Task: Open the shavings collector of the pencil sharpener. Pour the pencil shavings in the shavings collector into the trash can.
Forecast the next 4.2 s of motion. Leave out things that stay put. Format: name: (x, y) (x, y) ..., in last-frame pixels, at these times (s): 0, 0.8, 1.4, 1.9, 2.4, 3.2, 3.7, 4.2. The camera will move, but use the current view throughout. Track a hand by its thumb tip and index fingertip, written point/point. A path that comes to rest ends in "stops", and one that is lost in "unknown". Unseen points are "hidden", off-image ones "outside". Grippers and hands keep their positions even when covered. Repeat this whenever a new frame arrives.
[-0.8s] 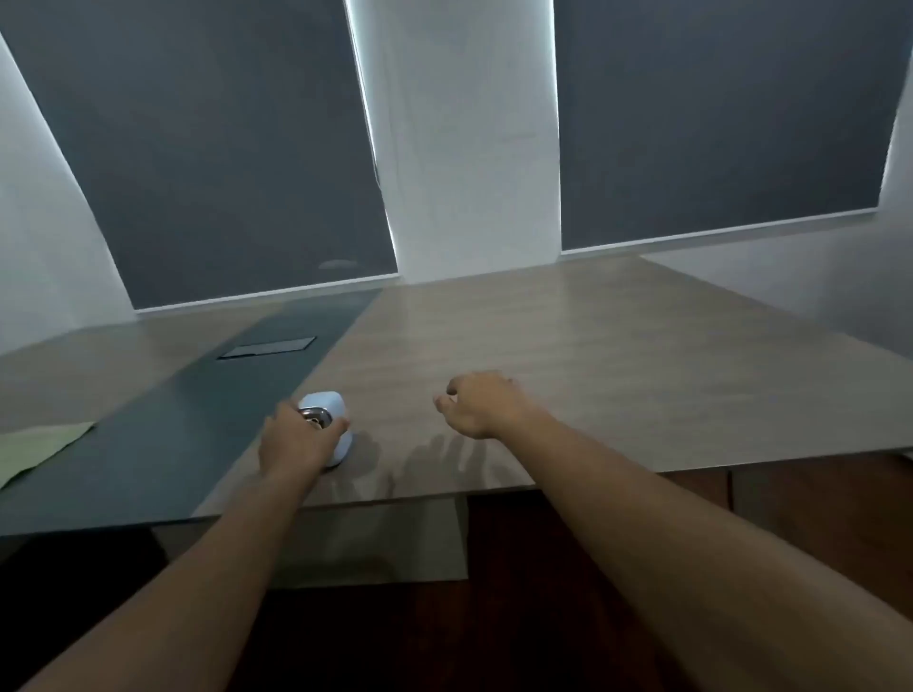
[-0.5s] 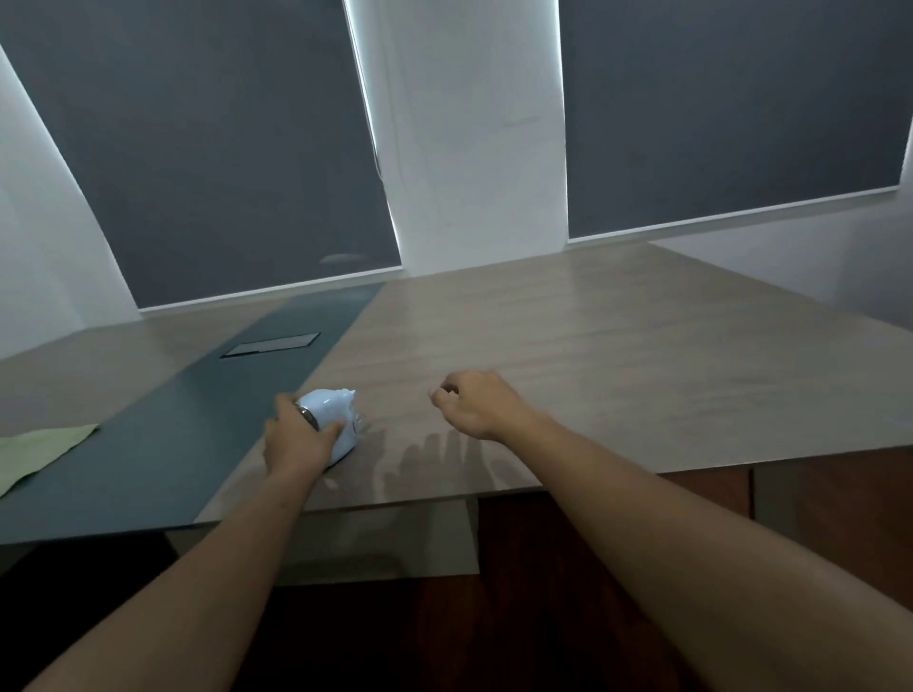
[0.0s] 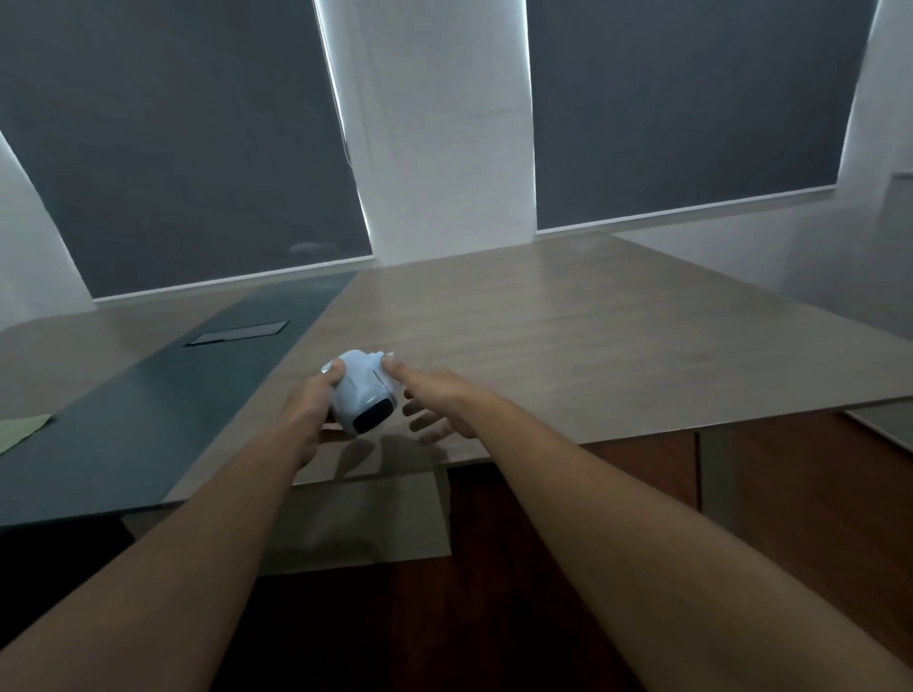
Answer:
light blue pencil sharpener: (361, 391) (397, 383) (392, 394) (401, 417) stops
small translucent blue shavings collector: hidden (480, 387) (521, 373) (818, 393) outside outside outside outside
left hand: (342, 363)/(347, 378) (392, 364)/(375, 351) (412, 370)/(358, 361) (689, 347)/(639, 336) outside/(892, 563) outside outside outside
right hand: (384, 357)/(398, 393) (486, 372)/(497, 370) (522, 374)/(545, 361) (822, 400)/(864, 388) outside outside outside outside

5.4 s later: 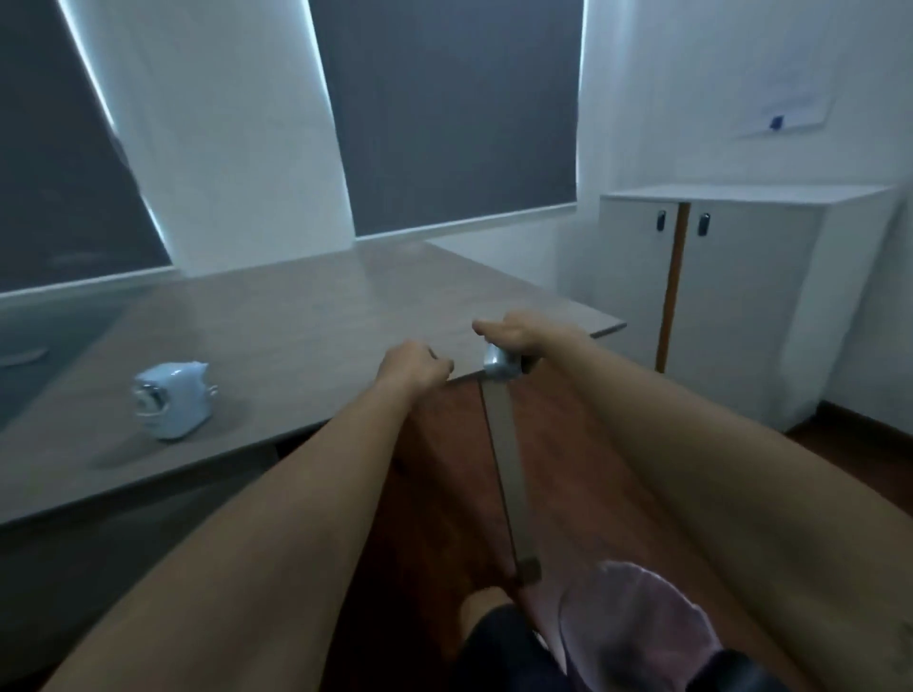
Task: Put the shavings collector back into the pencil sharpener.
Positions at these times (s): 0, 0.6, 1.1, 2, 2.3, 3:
light blue pencil sharpener: (174, 398) (144, 387) (144, 383) (127, 393) (81, 400) (32, 416)
small translucent blue shavings collector: (499, 360) (265, 365) (231, 366) (177, 393) hidden hidden
left hand: (448, 361)/(435, 375) (183, 386)/(115, 376) (132, 374)/(119, 379) (102, 383)/(114, 387) (68, 385)/(60, 392) (85, 412)/(24, 402)
right hand: (470, 321)/(496, 348) (254, 340)/(278, 361) (238, 342)/(247, 363) (180, 353)/(179, 395) (149, 358)/(154, 387) (170, 360)/(170, 393)

